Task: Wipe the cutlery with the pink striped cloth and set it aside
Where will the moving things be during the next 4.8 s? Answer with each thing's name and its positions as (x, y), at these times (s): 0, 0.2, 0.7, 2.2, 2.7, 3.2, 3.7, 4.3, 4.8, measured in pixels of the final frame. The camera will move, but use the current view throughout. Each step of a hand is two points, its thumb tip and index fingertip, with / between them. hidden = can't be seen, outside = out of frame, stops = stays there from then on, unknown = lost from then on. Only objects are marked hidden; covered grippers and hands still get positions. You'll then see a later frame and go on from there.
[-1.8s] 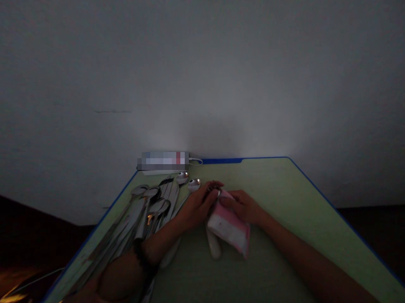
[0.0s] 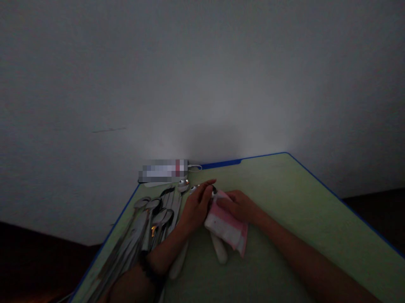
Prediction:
pink striped cloth: (227, 224) (233, 224) (237, 247) (236, 224) (238, 223) (235, 229) (248, 224) (247, 237) (239, 231)
white-handled fork: (220, 196) (219, 197) (220, 208) (211, 189) (209, 186) (215, 190) (220, 190) (229, 202) (226, 199)
left hand: (211, 188)/(216, 183) (210, 190)/(212, 186) (211, 193)/(213, 186) (212, 189)/(213, 189) (209, 188)/(211, 190) (219, 199)/(223, 197) (201, 185)/(205, 172) (217, 197)/(224, 189) (213, 191)/(219, 188)
right hand: (218, 201)/(224, 210) (226, 210)/(228, 213) (228, 222)/(231, 230) (233, 209)/(226, 206) (240, 214)/(227, 201) (234, 211)/(226, 205) (239, 197)/(233, 200) (233, 211)/(237, 220) (231, 203)/(231, 216)

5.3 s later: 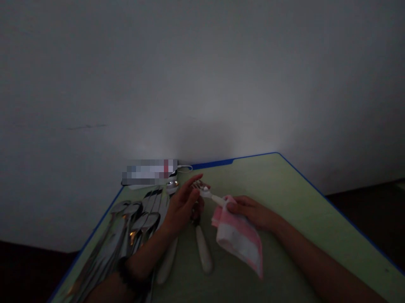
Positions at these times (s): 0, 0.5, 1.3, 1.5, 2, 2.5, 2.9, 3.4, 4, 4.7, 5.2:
pink striped cloth: (239, 236) (233, 240) (233, 244) (230, 240) (244, 233) (251, 220) (247, 232) (241, 236) (228, 245) (233, 247) (234, 244)
white-handled fork: (216, 199) (223, 208) (218, 215) (217, 209) (219, 203) (226, 195) (228, 202) (228, 208) (237, 229) (221, 219) (223, 216)
left hand: (198, 191)/(200, 176) (212, 201)/(217, 190) (210, 201)/(208, 207) (203, 192)/(203, 200) (200, 190)/(201, 197) (200, 192)/(203, 181) (205, 197)/(207, 189) (213, 209)/(217, 201) (215, 207)/(213, 211) (214, 206)/(205, 217) (212, 204)/(204, 216)
right hand: (228, 206)/(226, 214) (222, 209)/(224, 219) (218, 216)/(228, 224) (220, 213)/(224, 222) (229, 212)/(226, 213) (238, 198)/(237, 207) (234, 209)/(232, 214) (229, 213)/(232, 221) (220, 218)/(225, 228) (217, 225)/(227, 231) (223, 219)/(229, 228)

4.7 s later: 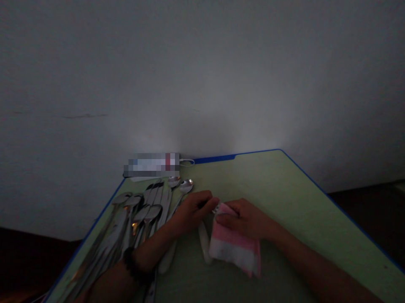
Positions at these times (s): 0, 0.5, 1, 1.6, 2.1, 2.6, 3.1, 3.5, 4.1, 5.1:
pink striped cloth: (234, 242) (235, 239) (231, 244) (249, 233) (239, 219) (239, 218) (240, 227) stops
white-handled fork: (223, 215) (224, 212) (226, 209) (227, 206) (222, 198) (224, 196) (224, 199) stops
left hand: (216, 201)/(207, 212) (214, 199)/(206, 211) (216, 203)/(207, 214) (210, 193)/(203, 206) (202, 184)/(207, 203) (201, 189)/(206, 196) (205, 191)/(207, 199) (207, 192)/(208, 199) (208, 194)/(209, 202) (212, 200)/(210, 210)
right hand: (219, 220)/(228, 226) (225, 214)/(231, 223) (216, 217)/(231, 232) (235, 213)/(236, 219) (236, 193)/(234, 208) (233, 196)/(227, 191) (227, 210)/(224, 199) (230, 204)/(226, 205) (229, 207)/(226, 207) (228, 208)/(228, 211)

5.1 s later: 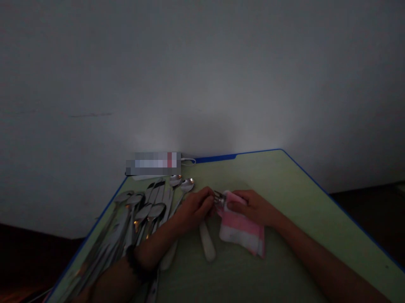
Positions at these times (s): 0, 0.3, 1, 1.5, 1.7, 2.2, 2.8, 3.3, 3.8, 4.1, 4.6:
pink striped cloth: (242, 226) (236, 234) (254, 232) (227, 204) (238, 200) (237, 210) (246, 204) (233, 214) (242, 201) (252, 202) (237, 178)
white-handled fork: (226, 201) (226, 201) (225, 200) (205, 174) (209, 169) (211, 172) (213, 175) (211, 176) (210, 177) (212, 172) (213, 164)
left hand: (214, 199)/(212, 209) (220, 208)/(216, 215) (209, 190)/(203, 205) (200, 155)/(191, 177) (195, 157)/(189, 176) (218, 169)/(206, 187) (196, 166)/(189, 185) (210, 171)/(204, 189) (208, 166)/(202, 181) (195, 164)/(185, 182) (192, 165)/(191, 180)
right hand: (230, 208)/(230, 210) (225, 211)/(231, 216) (240, 215)/(241, 214) (204, 177)/(214, 184) (222, 180)/(227, 186) (212, 183)/(213, 192) (228, 185)/(230, 191) (208, 185)/(208, 192) (221, 184)/(224, 187) (230, 184)/(231, 187) (227, 176)/(224, 174)

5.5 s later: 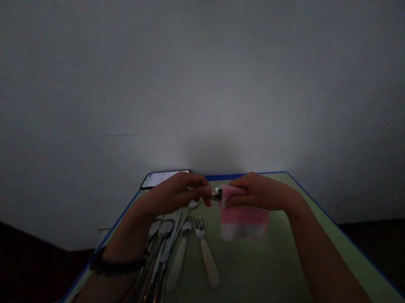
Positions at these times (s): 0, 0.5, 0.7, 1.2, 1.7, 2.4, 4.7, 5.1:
pink striped cloth: (243, 215) (245, 226) (245, 221) (251, 204) (254, 222) (252, 212) (246, 220) (240, 217)
white-handled fork: (223, 194) (224, 192) (224, 196) (226, 192) (227, 200) (225, 194) (293, 182) (294, 186)
left hand: (212, 191)/(211, 200) (223, 196)/(218, 207) (215, 195)/(213, 206) (204, 190)/(204, 211) (218, 197)/(211, 206) (213, 189)/(209, 198) (238, 223)/(244, 217) (214, 198)/(211, 198)
right hand: (230, 206)/(237, 205) (222, 209)/(230, 212) (229, 208)/(234, 211) (238, 195)/(236, 194) (231, 203)/(243, 210) (236, 201)/(242, 204) (294, 185)/(293, 179) (263, 193)/(257, 188)

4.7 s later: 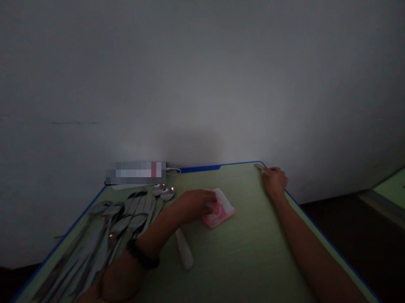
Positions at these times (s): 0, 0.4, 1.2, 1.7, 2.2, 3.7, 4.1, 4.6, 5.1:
pink striped cloth: (219, 209) (213, 207) (198, 193) (201, 190) (206, 185) hidden (193, 189) (204, 220) (223, 215)
white-handled fork: (182, 244) (182, 244) (183, 246) (175, 230) (175, 225) (174, 185) (171, 186) (175, 201) (188, 204)
left hand: (212, 212)/(218, 207) (186, 190)/(184, 192) (193, 235)/(186, 223) (183, 216)/(184, 214) (186, 215)/(187, 209) (178, 191)/(177, 188) (175, 193)/(175, 191) (179, 205)/(177, 203) (187, 212)/(188, 209)
right hand: (265, 174)/(265, 169) (236, 182)/(231, 179) (202, 187)/(204, 181) (206, 184)/(211, 174) (214, 178)/(212, 175) unknown

